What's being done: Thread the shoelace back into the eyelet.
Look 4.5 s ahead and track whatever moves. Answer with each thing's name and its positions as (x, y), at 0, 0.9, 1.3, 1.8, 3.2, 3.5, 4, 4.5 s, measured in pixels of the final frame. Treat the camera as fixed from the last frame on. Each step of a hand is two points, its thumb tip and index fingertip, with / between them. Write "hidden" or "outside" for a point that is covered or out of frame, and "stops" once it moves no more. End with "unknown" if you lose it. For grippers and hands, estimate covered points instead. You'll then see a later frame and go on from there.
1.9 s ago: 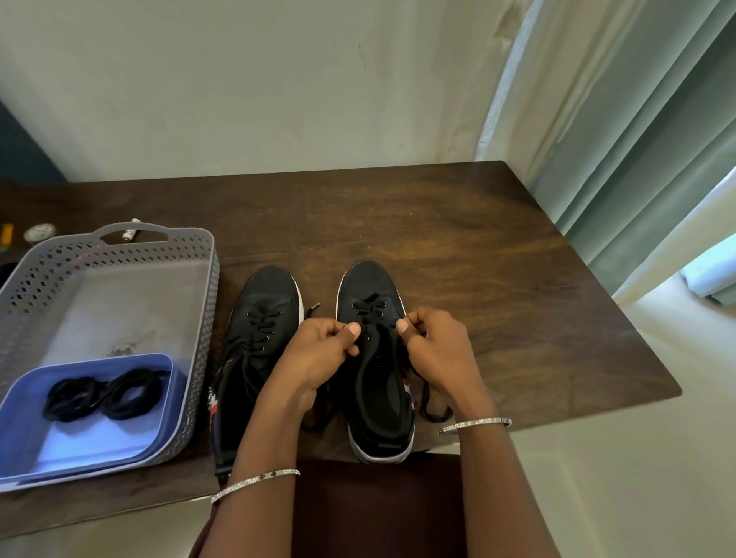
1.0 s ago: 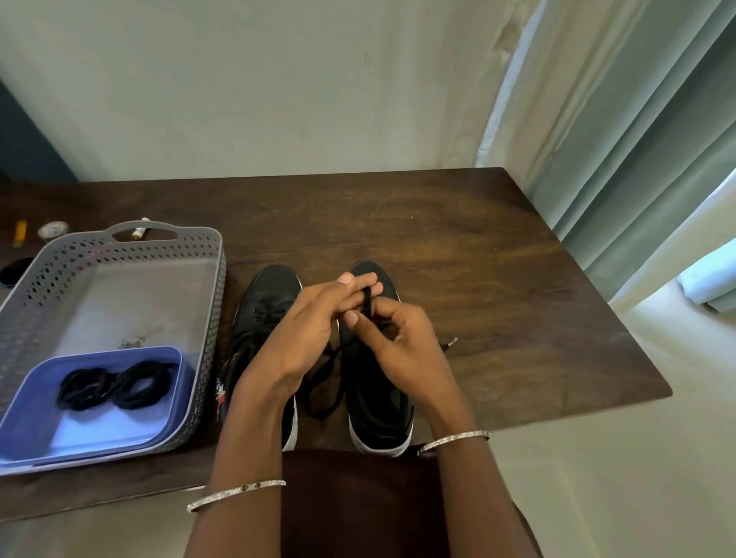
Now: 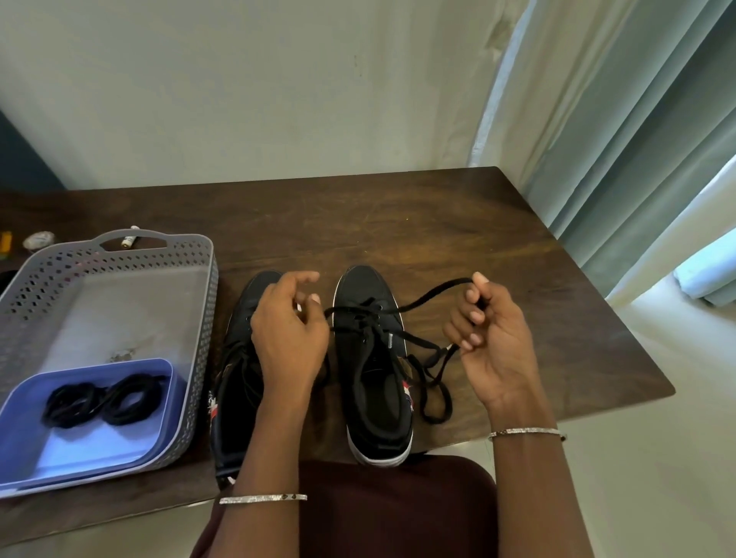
black shoelace: (389, 313) (371, 311) (371, 316) (372, 317) (382, 333) (381, 328) (382, 331) (392, 328)
left hand: (311, 296)/(318, 273) (265, 283)/(271, 272) (346, 313)/(370, 268) (370, 310)/(378, 296) (380, 333)/(381, 335) (383, 335)/(382, 331) (389, 341)/(373, 320) (402, 359)/(319, 284)
right hand: (472, 278)/(470, 299) (455, 284)/(434, 298) (384, 309)/(388, 313) (381, 313)/(387, 310) (389, 346)/(392, 344) (397, 327)/(391, 343) (390, 331)/(382, 344) (418, 292)/(410, 302)

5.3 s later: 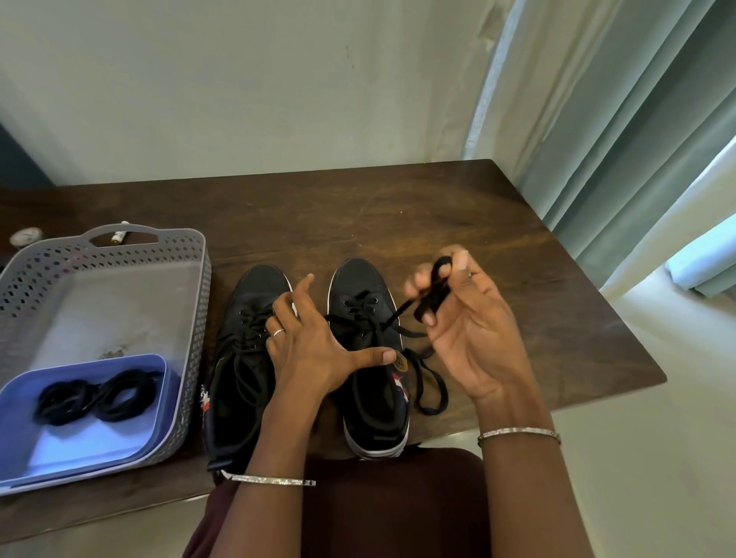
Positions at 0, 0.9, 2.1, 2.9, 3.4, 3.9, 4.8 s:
black shoelace: (397, 316) (392, 335) (395, 323) (395, 323) (404, 322) (422, 349) (416, 328)
left hand: (395, 353)/(308, 276) (395, 353)/(310, 277) (394, 350)/(373, 298) (392, 350)/(371, 301) (395, 350)/(373, 302) (395, 344)/(372, 296) (404, 307)/(404, 289)
right hand: (452, 257)/(441, 276) (383, 324)/(397, 338) (403, 312)/(401, 326) (402, 317)/(394, 339) (421, 284)/(409, 312) (483, 396)/(498, 418) (408, 273)/(405, 313)

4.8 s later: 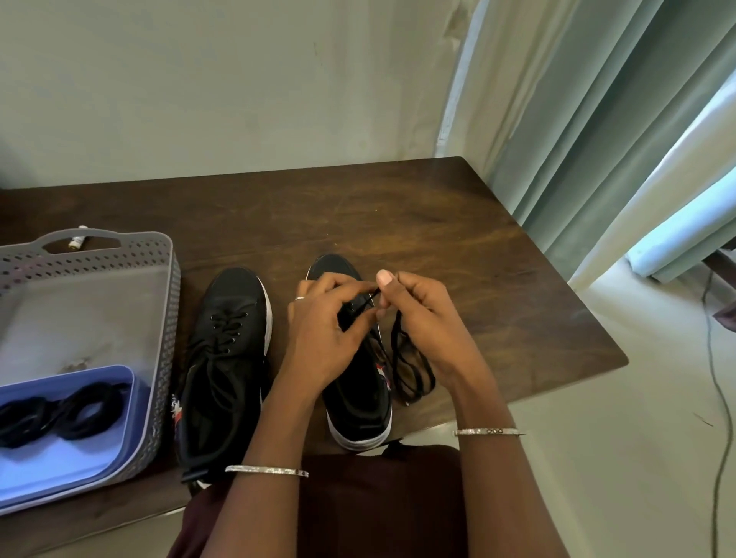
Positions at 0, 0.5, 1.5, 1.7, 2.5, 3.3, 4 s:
black shoelace: (393, 324) (396, 294) (370, 289) (369, 299) (349, 312) (342, 309) (342, 313)
left hand: (380, 304)/(380, 286) (353, 298)/(353, 266) (315, 297)/(309, 269) (353, 345)/(334, 328) (326, 331)/(331, 327) (326, 333)/(328, 328) (322, 327)/(330, 327)
right hand: (383, 270)/(382, 310) (450, 255)/(431, 276) (440, 265)/(429, 265) (402, 273)/(394, 281) (348, 324)/(348, 327) (345, 322)/(351, 327) (334, 326)/(340, 325)

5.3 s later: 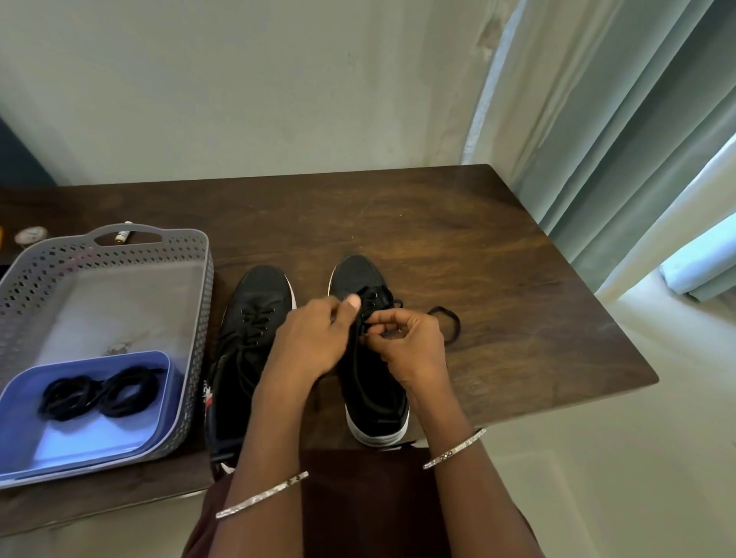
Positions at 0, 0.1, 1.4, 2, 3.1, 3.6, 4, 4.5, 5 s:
black shoelace: (370, 308) (367, 311) (354, 306) (360, 308) (361, 307) (368, 308) stops
left hand: (355, 299)/(351, 323) (357, 316)/(347, 335) (343, 295)/(329, 304) (351, 324)/(353, 321) (353, 324)/(355, 323) (359, 326)/(355, 321) (357, 322)/(357, 324) (354, 312)/(355, 320) (353, 331)/(354, 332)
right hand: (361, 339)/(364, 323) (360, 339)/(364, 323) (361, 345)/(374, 322) (373, 326)/(376, 332) (375, 314)/(362, 308) (382, 312)/(377, 312) (384, 313)/(379, 309) (382, 331)/(379, 326) (394, 321)/(391, 327)

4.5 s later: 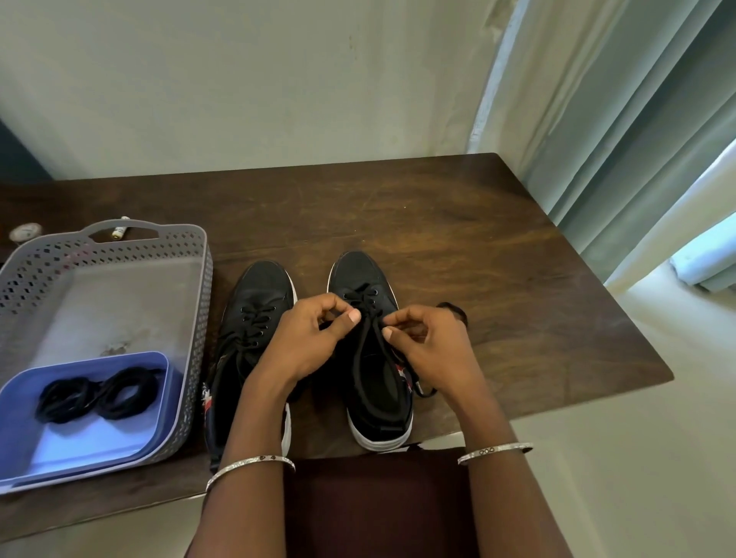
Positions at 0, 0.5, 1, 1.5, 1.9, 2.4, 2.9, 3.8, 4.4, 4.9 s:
black shoelace: (370, 311) (371, 311) (370, 313) (362, 309) (356, 317) (365, 312) (367, 313) (368, 312) (367, 314) (367, 319)
left hand: (358, 311)/(359, 319) (357, 330)/(358, 331) (341, 326)/(346, 331) (361, 325)/(352, 337) (378, 361)/(352, 350) (379, 359)/(353, 335) (376, 350)/(354, 334) (381, 339)/(357, 334) (350, 316)/(350, 335) (333, 321)/(342, 333)
right hand: (387, 330)/(384, 325) (399, 320)/(396, 326) (399, 322)/(396, 329) (364, 309)/(363, 311) (374, 309)/(371, 311) (378, 318)/(373, 324) (379, 316)/(374, 317) (387, 308)/(377, 307) (392, 324)/(392, 333) (395, 328)/(397, 339)

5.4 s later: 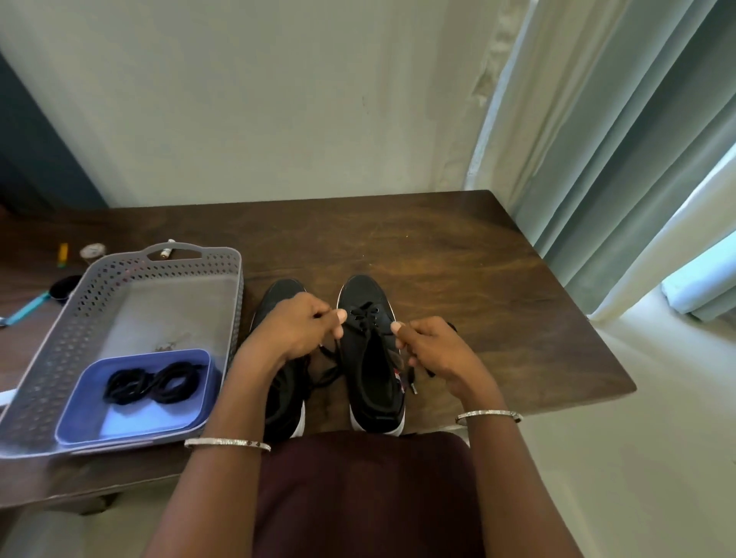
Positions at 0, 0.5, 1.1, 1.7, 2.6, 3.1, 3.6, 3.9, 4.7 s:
black shoelace: (370, 324) (374, 317) (370, 275) (383, 235) (398, 238) (413, 225) (405, 224) (408, 227) (402, 241)
left hand: (347, 310)/(341, 339) (366, 232)/(369, 275) outside outside outside outside outside outside outside
right hand: (391, 324)/(398, 352) (387, 255)/(402, 295) outside/(454, 36) unknown

